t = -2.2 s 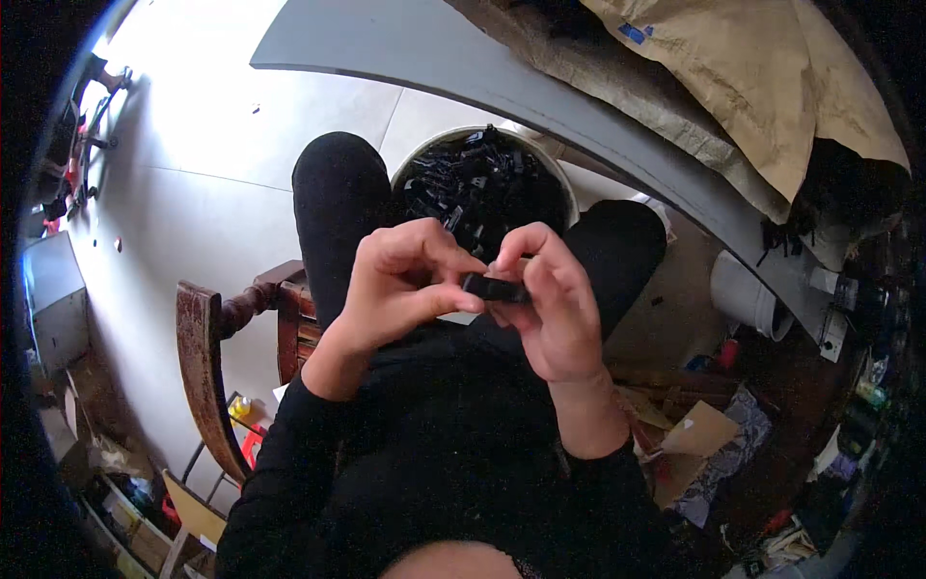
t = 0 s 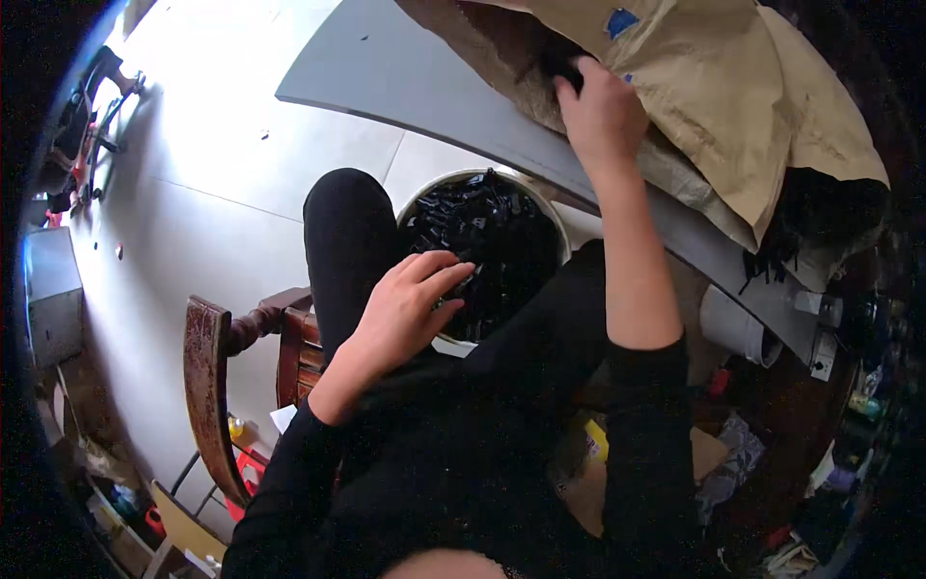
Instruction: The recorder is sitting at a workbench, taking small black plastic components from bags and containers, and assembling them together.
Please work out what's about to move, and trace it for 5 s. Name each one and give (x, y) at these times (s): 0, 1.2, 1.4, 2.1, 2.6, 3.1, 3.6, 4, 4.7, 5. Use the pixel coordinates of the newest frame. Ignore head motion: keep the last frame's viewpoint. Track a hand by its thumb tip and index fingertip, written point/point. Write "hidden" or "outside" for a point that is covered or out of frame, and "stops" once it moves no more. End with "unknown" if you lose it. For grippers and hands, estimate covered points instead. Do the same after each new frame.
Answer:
small black plastic component: (564, 69) (490, 307) (490, 310) (488, 347) hidden hidden hidden hidden hidden hidden
small black plastic component: hidden hidden hidden hidden hidden (596, 97) (499, 288) (486, 317) (502, 317) hidden
left hand: (456, 303)/(471, 265) (486, 327)/(505, 282) (487, 328)/(508, 284) (484, 373)/(473, 330) (467, 363)/(468, 336) (434, 280)/(443, 231) (482, 301)/(487, 265) (486, 341)/(486, 308) (493, 345)/(479, 305) (468, 386)/(468, 355)
right hand: (561, 76)/(582, 70) (500, 304)/(501, 289) (511, 295)/(510, 280) (502, 323)/(488, 328) (477, 342)/(472, 318) (606, 97)/(605, 83) (520, 306)/(518, 267) (501, 332)/(504, 308) (535, 287)/(496, 291) (495, 354)/(467, 358)

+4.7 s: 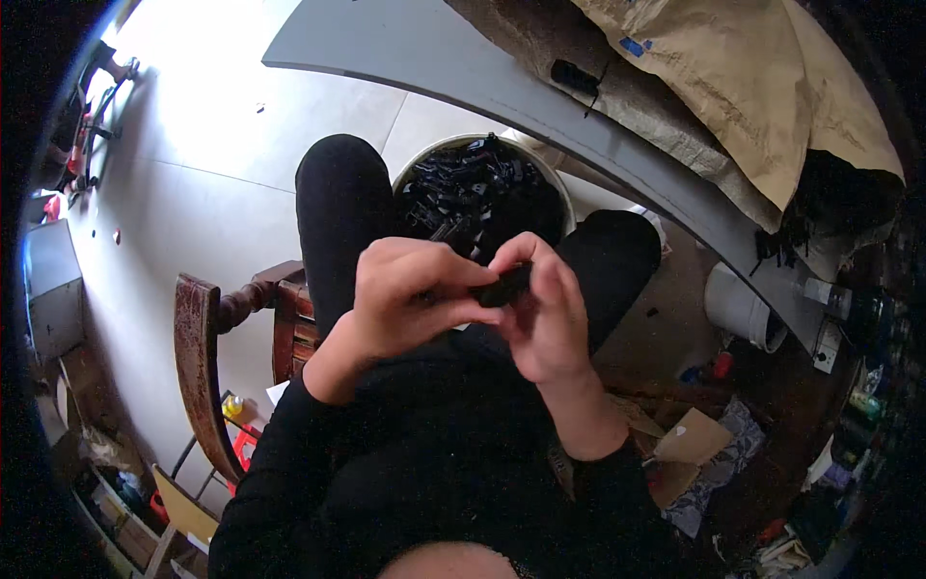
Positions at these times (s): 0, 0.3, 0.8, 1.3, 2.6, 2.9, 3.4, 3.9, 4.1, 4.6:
small black plastic component: (574, 78) (574, 78) (574, 78) (507, 228) (492, 277) (487, 291) (465, 368) (472, 258) hidden hidden
left hand: (492, 319)/(477, 274) (465, 363)/(465, 329) (466, 262)/(476, 221) (472, 242)/(481, 204) (486, 300)/(485, 263) (485, 330)/(478, 278) (462, 395)/(450, 353) (474, 318)/(456, 286) (466, 275)/(481, 233) (469, 239)/(475, 189)
right hand: (539, 256)/(497, 259) (494, 328)/(465, 332) (571, 131)/(575, 102) (536, 202)/(530, 186) (519, 247)/(509, 268) (552, 257)/(492, 269) (477, 368)/(455, 359) (500, 258)/(496, 228) (583, 66)/(589, 42) (562, 123)/(560, 90)

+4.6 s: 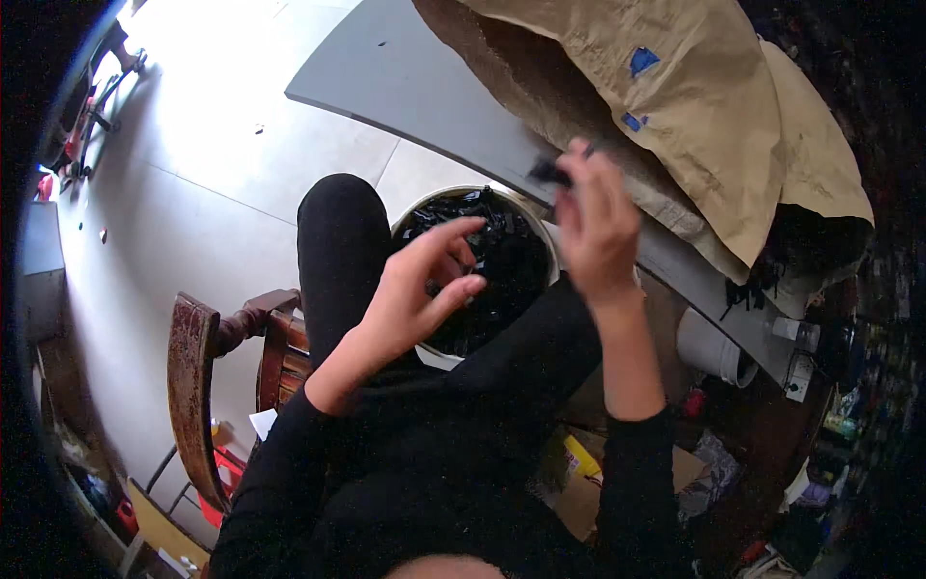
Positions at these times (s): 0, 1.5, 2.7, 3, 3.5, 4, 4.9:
small black plastic component: (550, 172) (478, 384) hidden hidden hidden hidden hidden
small black plastic component: hidden hidden (707, 290) (524, 347) (506, 337) (494, 346) hidden
left hand: (474, 289)/(484, 243) (475, 401)/(470, 380) (473, 338)/(505, 305) (519, 363)/(537, 329) (504, 351)/(512, 323) (497, 357)/(505, 330) (459, 399)/(461, 374)
right hand: (565, 188)/(568, 159) (489, 354)/(474, 366) (696, 298)/(709, 293) (547, 363)/(538, 322) (520, 342)/(514, 332) (524, 325)/(511, 328) (469, 386)/(459, 362)

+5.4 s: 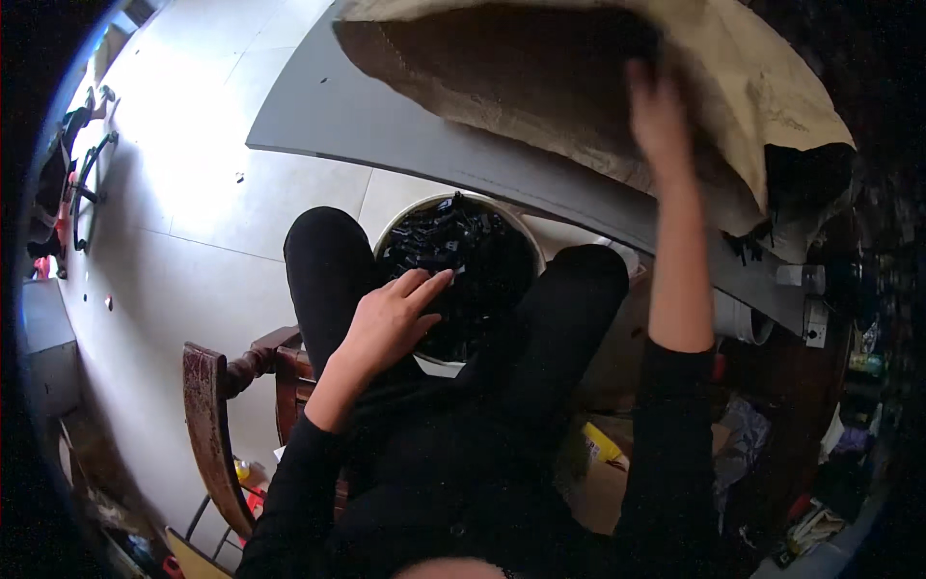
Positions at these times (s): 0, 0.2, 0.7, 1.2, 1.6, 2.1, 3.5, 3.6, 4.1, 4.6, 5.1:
large brown paper sack with blue tape: (579, 72) (600, 62) (631, 70) (631, 70) (631, 70) (595, 19) (556, 15) (556, 15) (556, 15) outside outside
left hand: (432, 317)/(452, 272) (432, 319)/(445, 277) (424, 324)/(439, 296) (458, 315)/(478, 294) (501, 165)/(514, 129) (500, 149)/(494, 98) (467, 180)/(475, 168) (475, 189)/(483, 181) (510, 289)/(526, 278) (490, 88)/(524, 75) (361, 86)/(382, 70)
right hand: (619, 69)/(641, 49) (674, 29)/(703, 13) (779, 231)/(786, 225) (752, 194)/(771, 189) (564, 155)/(579, 129) (638, 168)/(620, 153) (638, 161)/(672, 144) (629, 153)/(664, 136) (639, 199)/(648, 183) (624, 205)/(632, 188) (619, 196)/(628, 179)

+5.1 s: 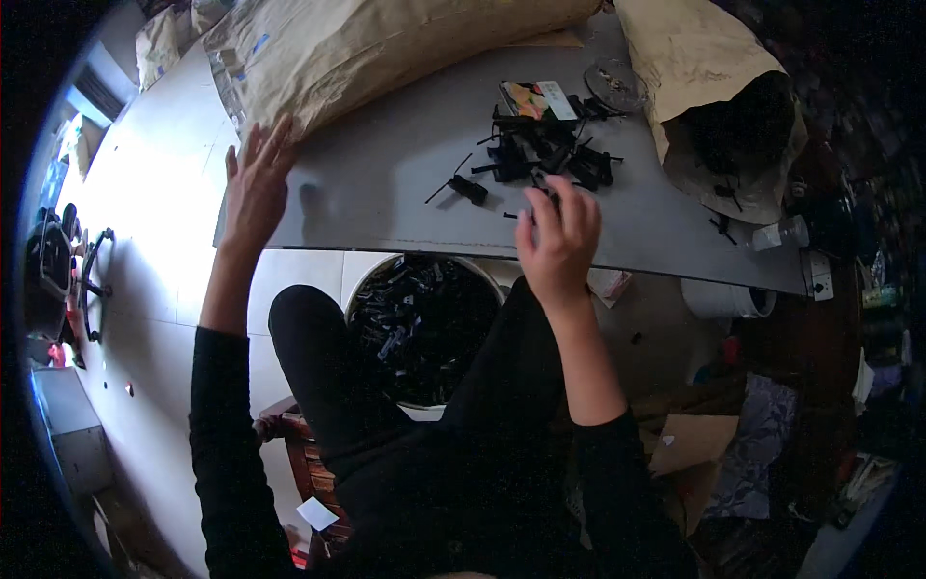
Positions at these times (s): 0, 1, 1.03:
large brown paper sack with blue tape: (362, 51) (329, 84) (329, 84)
small black plastic component: (541, 195) (408, 337) (407, 339)
left hand: (276, 172)/(291, 153) (409, 349)/(409, 316) (408, 352)/(409, 318)
right hand: (533, 212)/(535, 191) (419, 341)/(424, 328) (416, 345)/(419, 329)

